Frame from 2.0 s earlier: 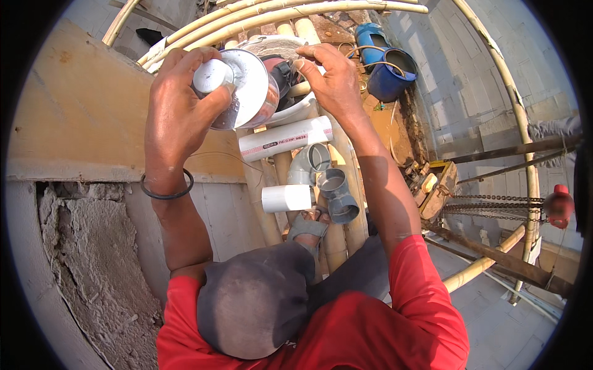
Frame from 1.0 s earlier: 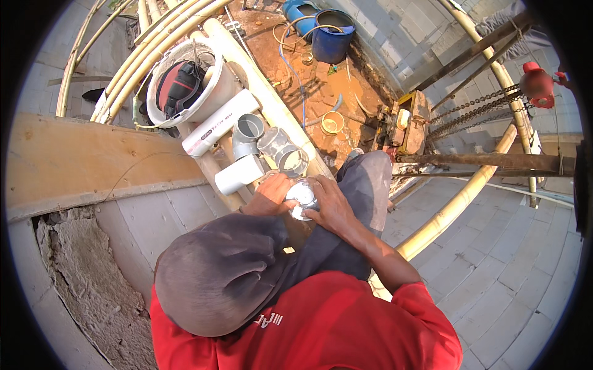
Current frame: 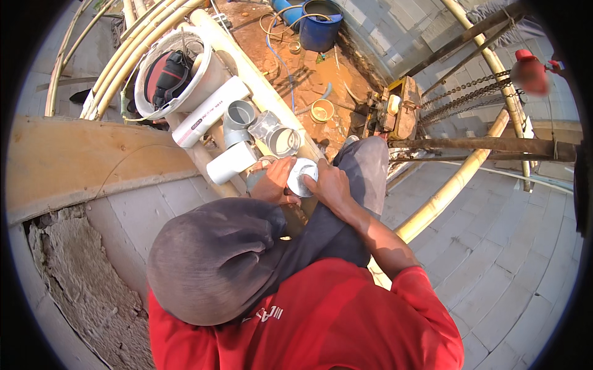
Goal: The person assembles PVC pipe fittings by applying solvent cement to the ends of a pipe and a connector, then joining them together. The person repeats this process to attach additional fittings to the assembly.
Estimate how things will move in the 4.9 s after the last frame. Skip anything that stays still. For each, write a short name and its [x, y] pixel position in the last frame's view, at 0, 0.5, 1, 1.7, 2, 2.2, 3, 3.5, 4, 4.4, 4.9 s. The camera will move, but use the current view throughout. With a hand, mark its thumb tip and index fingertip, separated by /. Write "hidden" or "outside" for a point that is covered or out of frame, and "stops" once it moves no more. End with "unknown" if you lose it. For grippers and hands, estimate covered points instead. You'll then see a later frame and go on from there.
white can cap with applicator: [309, 175] [316, 172] [314, 175] [308, 175] [312, 175] [313, 177] [312, 175] [314, 174] [313, 175] [314, 173] [339, 169]
short white PVC pipe: [231, 163] [231, 163] [231, 163] [231, 163] [231, 163] [231, 163] [231, 163] [236, 158] [242, 157] [244, 164] [244, 164]
left hand: [299, 204]/[298, 176] [303, 202]/[301, 170] [301, 209]/[297, 173] [299, 209]/[296, 171] [297, 209]/[295, 172] [298, 206]/[292, 174] [281, 166]/[270, 153] [235, 173]/[221, 154] [238, 173]/[226, 154] [256, 145]/[248, 131] [268, 138]/[265, 133]
right hand: [305, 177]/[320, 169] [311, 179]/[319, 164] [305, 178]/[318, 169] [305, 170]/[315, 167] [313, 184]/[312, 175] [321, 187]/[314, 175] [314, 187]/[310, 169] [311, 183]/[313, 164] [309, 181]/[317, 166] [315, 183]/[311, 164] [338, 176]/[339, 157]

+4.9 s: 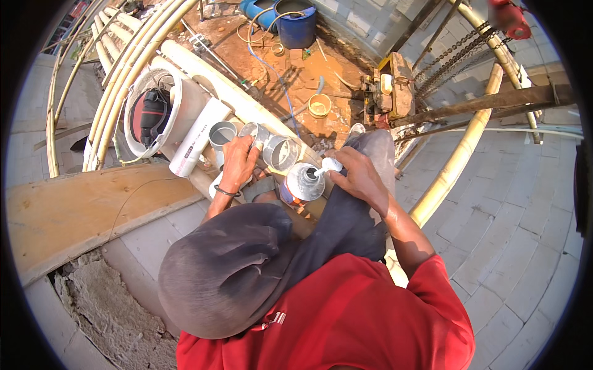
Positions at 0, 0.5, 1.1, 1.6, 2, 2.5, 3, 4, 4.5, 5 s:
white can cap with applicator: [331, 166] [337, 164] [335, 167] [331, 164] [326, 167] [319, 163] [326, 164] [329, 169] [331, 165] [324, 169]
grey PVC tee fitting: [270, 146] [279, 140] [292, 151] [287, 149] [281, 154] [273, 166] [271, 169] [274, 161] [276, 170] [267, 172]
left hand: [257, 150]/[253, 146] [269, 142]/[263, 141] [290, 154]/[286, 151] [285, 149]/[275, 147] [280, 138]/[268, 139] [276, 136]/[266, 141] [276, 139]/[267, 144] [277, 134]/[263, 141] [282, 142]/[270, 149] [280, 149]/[272, 157]
right hand: [332, 173]/[329, 154] [337, 172]/[336, 151] [335, 174]/[339, 154] [330, 174]/[331, 154] [328, 177]/[325, 159] [323, 176]/[317, 161] [329, 178]/[323, 154] [328, 180]/[327, 159] [329, 181]/[331, 154] [326, 183]/[324, 161]

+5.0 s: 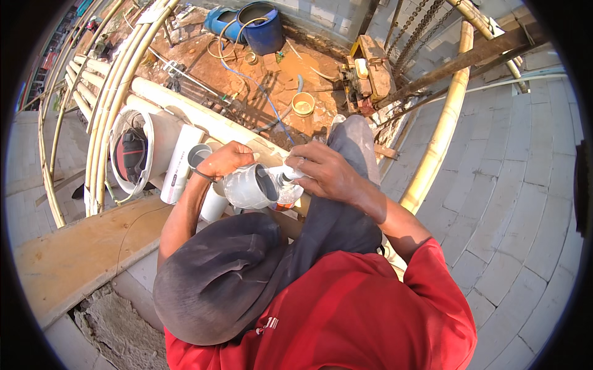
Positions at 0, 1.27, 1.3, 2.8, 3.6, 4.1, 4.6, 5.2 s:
white can cap with applicator: [293, 170] [297, 163] [297, 161] [297, 147] [285, 156] [311, 151] [301, 165] [288, 174]
grey PVC tee fitting: [246, 184] [250, 146] [248, 148] [250, 151] [249, 165] [244, 155] [240, 160] [235, 158]
left hand: [254, 159]/[248, 168] [249, 167]/[238, 165] [249, 168]/[238, 166] [226, 155]/[225, 161] [228, 143]/[223, 154] [229, 140]/[225, 148] [228, 153]/[220, 152] [224, 211]/[206, 194]
right hand: [298, 184]/[289, 162] [297, 176]/[298, 149] [297, 177]/[298, 150] [294, 167]/[297, 139] [288, 167]/[284, 142] [312, 160]/[309, 139] [303, 174]/[297, 154] [291, 181]/[286, 167]

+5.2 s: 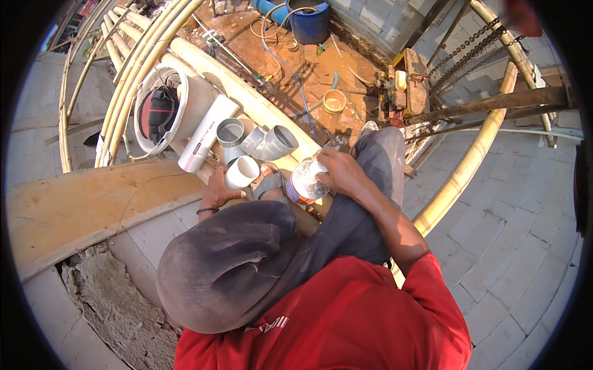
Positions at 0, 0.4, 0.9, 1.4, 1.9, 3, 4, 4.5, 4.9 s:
white can cap with applicator: [319, 169] [316, 171] [337, 168] [340, 176] [341, 177] [341, 176] [338, 169] [332, 171] [330, 170]
short white PVC pipe: [240, 175] [231, 175] [276, 167] [286, 168] [293, 171] [292, 169] [291, 173] [284, 163] [282, 161]
left hand: [242, 189]/[227, 168] [232, 198]/[226, 170] [276, 174]/[271, 150] [292, 176]/[286, 162] [292, 180]/[281, 159] [285, 182]/[284, 159] [285, 182]/[277, 160] [282, 170]/[279, 160] [277, 170]/[276, 158]
right hand: [320, 177]/[319, 161] [319, 179]/[314, 164] [337, 176]/[339, 156] [338, 185]/[345, 165] [337, 187]/[345, 166] [338, 187]/[344, 167] [334, 183]/[340, 162] [331, 182]/[331, 163] [328, 180]/[330, 161]

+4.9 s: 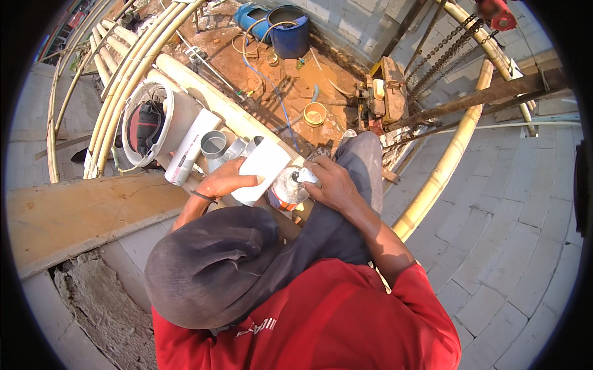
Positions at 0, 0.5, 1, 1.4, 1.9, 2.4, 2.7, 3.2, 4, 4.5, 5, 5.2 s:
white can cap with applicator: [308, 176] [321, 174] [317, 172] [320, 180] [317, 181] [297, 177] [285, 181] [288, 181] [294, 181] stops
grey PVC tee fitting: [244, 148] [244, 148] [244, 148] [244, 148] [244, 148] [244, 148] [244, 148] [256, 145] [280, 88] [262, 103] [256, 116] [262, 123]
short white PVC pipe: [261, 170] [271, 171] [271, 175] [267, 166] [270, 162] [251, 156] [230, 148] [205, 140] [231, 143] stops
left hand: [258, 179]/[256, 168] [270, 190]/[257, 170] [270, 184]/[254, 168] [265, 188]/[252, 161] [262, 186]/[249, 152] [246, 178]/[243, 147] [230, 168]/[225, 133] [207, 159]/[203, 130] [237, 165]/[222, 136] [243, 167]/[225, 140] [237, 174]/[223, 141] [232, 173]/[224, 140]
right hand: [306, 185]/[307, 166] [316, 188]/[323, 162] [312, 185]/[318, 162] [316, 190]/[321, 169] [313, 193]/[317, 171] [297, 186]/[299, 170] [279, 184]/[280, 168] [242, 167]/[235, 143] [325, 83]/[306, 78] [308, 97]/[289, 97] [308, 115]/[297, 94] [312, 130]/[308, 96]

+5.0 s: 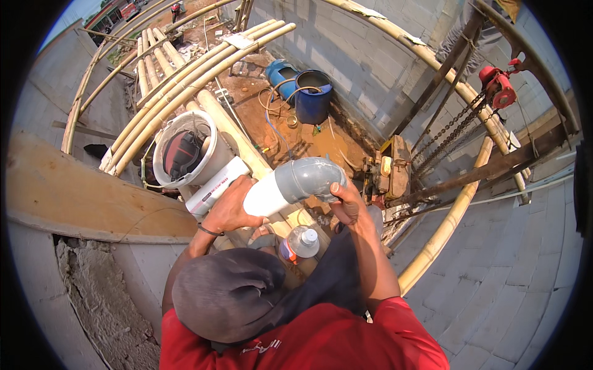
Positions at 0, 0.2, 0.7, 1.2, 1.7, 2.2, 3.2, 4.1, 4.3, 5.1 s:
grey PVC tee fitting: [309, 179] [314, 186] [325, 202] [328, 202] [397, 220] [416, 212] [332, 178] [273, 179] [268, 176] [274, 188]
short white PVC pipe: [266, 196] [267, 196] [279, 200] [281, 198] [270, 205] [297, 222] [324, 112] [259, 129] [254, 127] [266, 137]
left hand: [262, 221]/[256, 190] [260, 219]/[258, 189] [264, 222]/[269, 191] [276, 211]/[270, 178] [186, 135]/[263, 128] [221, 197]/[280, 166] [265, 147]/[294, 167] [254, 161]/[275, 168] [248, 159]/[271, 165] [255, 171]/[273, 178]
right hand: [333, 185]/[325, 165] [334, 197]/[334, 168] [326, 217]/[325, 174] [327, 215]/[324, 173] [343, 245]/[372, 196] [378, 218]/[385, 217] [359, 166]/[319, 145] [304, 241]/[310, 229] stops

